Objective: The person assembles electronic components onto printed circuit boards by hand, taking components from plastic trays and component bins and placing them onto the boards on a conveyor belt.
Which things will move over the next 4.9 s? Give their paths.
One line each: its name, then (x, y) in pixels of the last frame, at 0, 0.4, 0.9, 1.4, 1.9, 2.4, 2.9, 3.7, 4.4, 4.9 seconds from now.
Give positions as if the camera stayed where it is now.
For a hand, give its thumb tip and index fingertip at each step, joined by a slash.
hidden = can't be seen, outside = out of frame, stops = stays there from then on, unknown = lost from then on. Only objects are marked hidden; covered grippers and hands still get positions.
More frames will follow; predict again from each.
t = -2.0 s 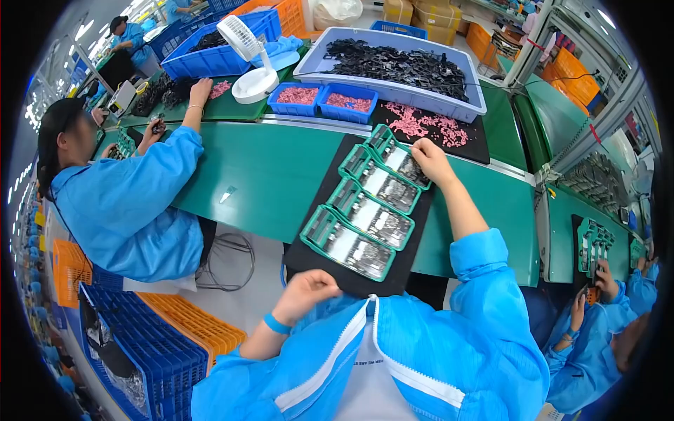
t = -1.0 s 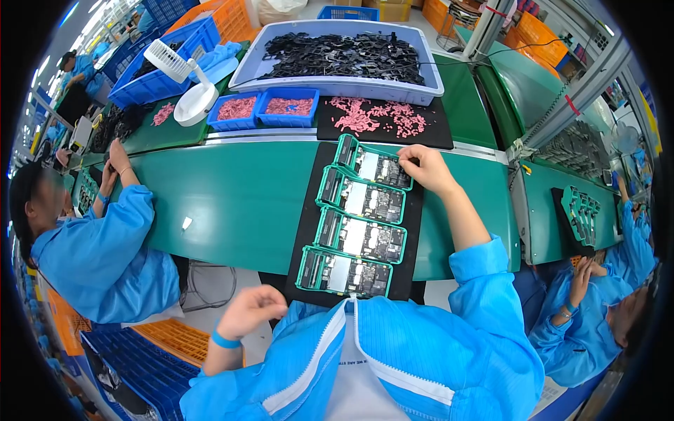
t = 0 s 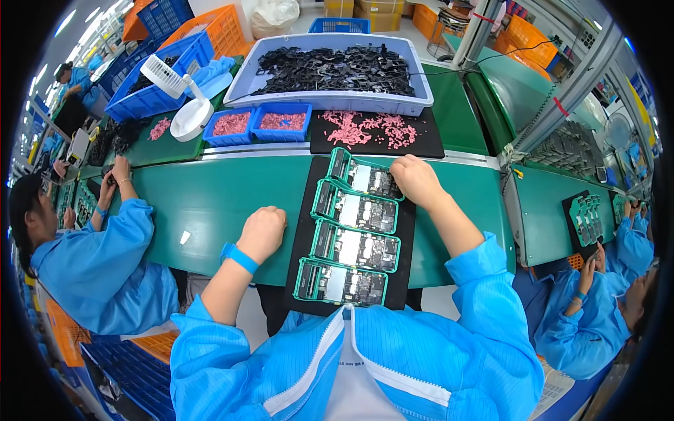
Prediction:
left hand: (280, 224)/(279, 224) (282, 224)/(281, 223) (282, 228)/(282, 228) (384, 205)/(380, 205) (391, 199)/(390, 198) (388, 206)/(384, 205) (373, 209)/(373, 207) (323, 215)/(331, 192) (283, 267)/(285, 217) (331, 167)/(336, 151)
right hand: (398, 176)/(399, 175) (401, 159)/(399, 157) (399, 145)/(399, 143) (415, 208)/(418, 208) (425, 209)/(425, 208) (418, 216)/(419, 215) (388, 241)/(393, 240) (390, 238)/(390, 236) (383, 241)/(383, 239) (387, 226)/(378, 215)

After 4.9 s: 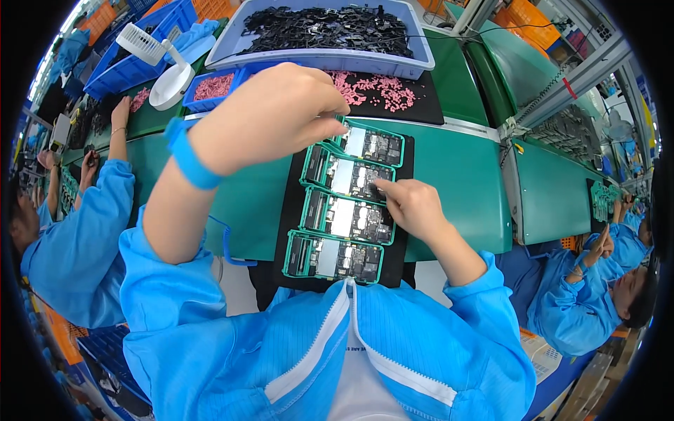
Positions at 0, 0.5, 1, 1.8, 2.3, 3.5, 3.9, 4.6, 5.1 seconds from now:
left hand: (334, 130)/(340, 110) (370, 94)/(370, 92) (377, 89)/(372, 89) (399, 188)/(397, 185) (408, 205)/(403, 205) (350, 213)/(348, 208) (316, 215)/(314, 205) (258, 114)/(259, 102) (335, 101)/(338, 96)
right hand: (391, 199)/(381, 185) (398, 170)/(385, 162) (404, 101)/(405, 100) (424, 195)/(425, 193) (409, 208)/(410, 205) (372, 258)/(374, 257) (366, 259)/(369, 257) (379, 266)/(370, 250) (382, 257)/(373, 243)

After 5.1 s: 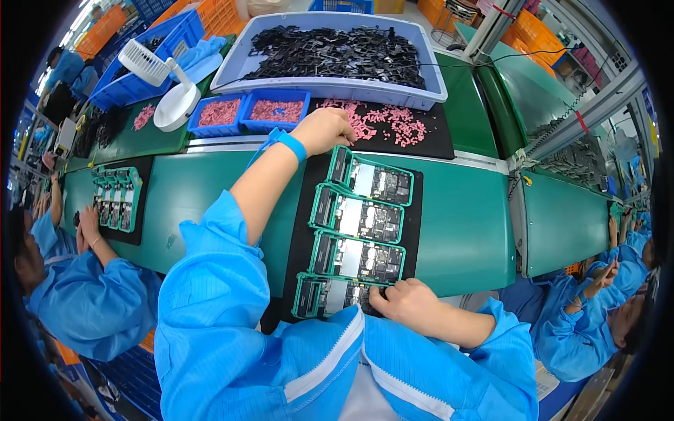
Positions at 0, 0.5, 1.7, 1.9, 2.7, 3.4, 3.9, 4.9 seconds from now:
black tray with four green-framed circuit boards: (356, 238) (356, 238) (356, 238) (356, 238) (356, 238) (356, 238) (356, 238) (384, 237)
left hand: (347, 144)/(350, 138) (357, 123)/(353, 121) (408, 192)/(407, 190) (406, 190)/(404, 189) (390, 204)/(403, 201) (381, 210)/(388, 206) (374, 214)/(386, 205) (285, 256)/(280, 243)
right hand: (389, 306)/(380, 292) (389, 132)/(390, 129) (436, 179)/(437, 180) (437, 195)/(438, 194) (408, 235)/(411, 233) (388, 244)/(387, 241) (400, 258)/(383, 250) (450, 210)/(461, 198)

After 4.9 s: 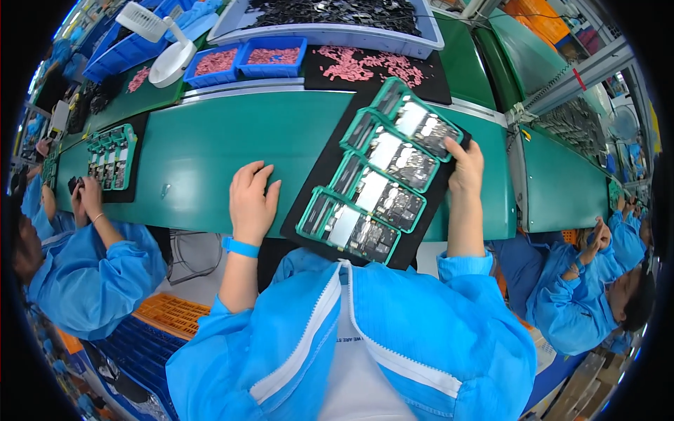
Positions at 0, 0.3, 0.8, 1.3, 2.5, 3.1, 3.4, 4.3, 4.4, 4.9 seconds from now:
black tray with four green-framed circuit boards: (379, 177) (487, 177) (519, 177) (533, 186) stops
black tray with four green-framed circuit boards: (112, 160) (112, 160) (112, 160) (112, 160) (112, 160) (112, 160) (212, 150) (267, 178) (273, 185) (330, 188)
left hand: (276, 183)/(270, 169) (281, 174)/(278, 159) (292, 168)/(289, 155) (328, 227)/(323, 197) (394, 64)/(389, 65) (361, 127)/(356, 125) (138, 160)/(138, 162) (184, 238)/(185, 241) (197, 256)/(199, 259) (316, 300)/(318, 300)
right hand: (447, 139)/(457, 131) (539, 190)/(545, 191) (554, 195)/(558, 203) (517, 141)/(518, 137) (442, 80)/(442, 79) (438, 94)/(441, 94) (433, 97)/(436, 98) (348, 153)/(348, 156) (365, 147)/(363, 150) (372, 124)/(375, 122)

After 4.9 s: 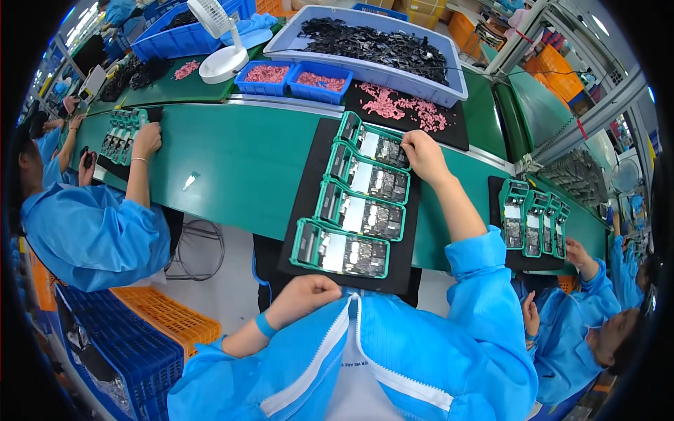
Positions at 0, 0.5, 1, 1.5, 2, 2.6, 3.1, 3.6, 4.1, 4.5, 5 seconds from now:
left hand: (335, 292)/(336, 294) (277, 253)/(276, 250) (326, 155)/(321, 158) (329, 154)/(327, 154) (375, 122)/(374, 120) (412, 159)/(411, 157) (412, 166)/(410, 164) (394, 170)/(394, 169) (392, 166)/(389, 165) stops
right hand: (405, 146)/(407, 145) (407, 139)/(405, 133) (417, 140)/(407, 132) (421, 106)/(424, 107) (434, 127)/(435, 129) (438, 166)/(441, 166) (438, 173)/(439, 172) (407, 202)/(411, 201) (409, 201)/(405, 196) (422, 113)/(424, 113) (419, 109)/(421, 111)

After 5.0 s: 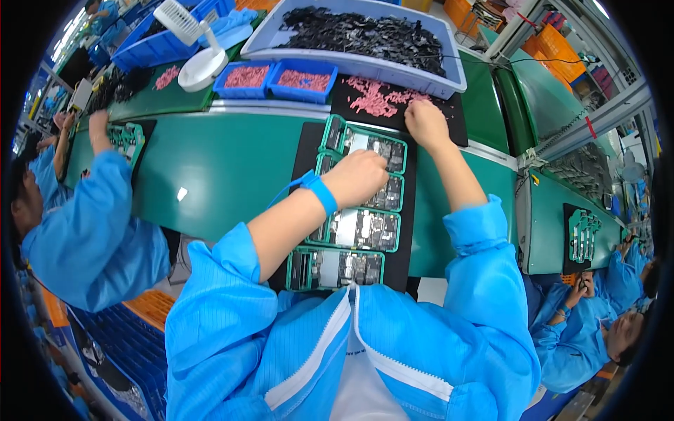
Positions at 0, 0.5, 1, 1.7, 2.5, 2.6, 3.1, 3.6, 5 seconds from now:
left hand: (378, 185)/(375, 184) (370, 187)/(368, 186) (372, 192)/(365, 190) (365, 193)/(361, 191) (345, 99)/(341, 95) (351, 100)/(347, 96) (362, 97)/(356, 95) (395, 155)/(391, 153) (333, 126)/(340, 118)
right hand: (411, 113)/(413, 116) (413, 209)/(416, 209) (393, 245)/(394, 242) (359, 271)/(353, 266) (403, 108)/(403, 106) (401, 105)/(401, 104) (421, 135)/(423, 134) (427, 181)/(429, 180) (394, 204)/(397, 203)

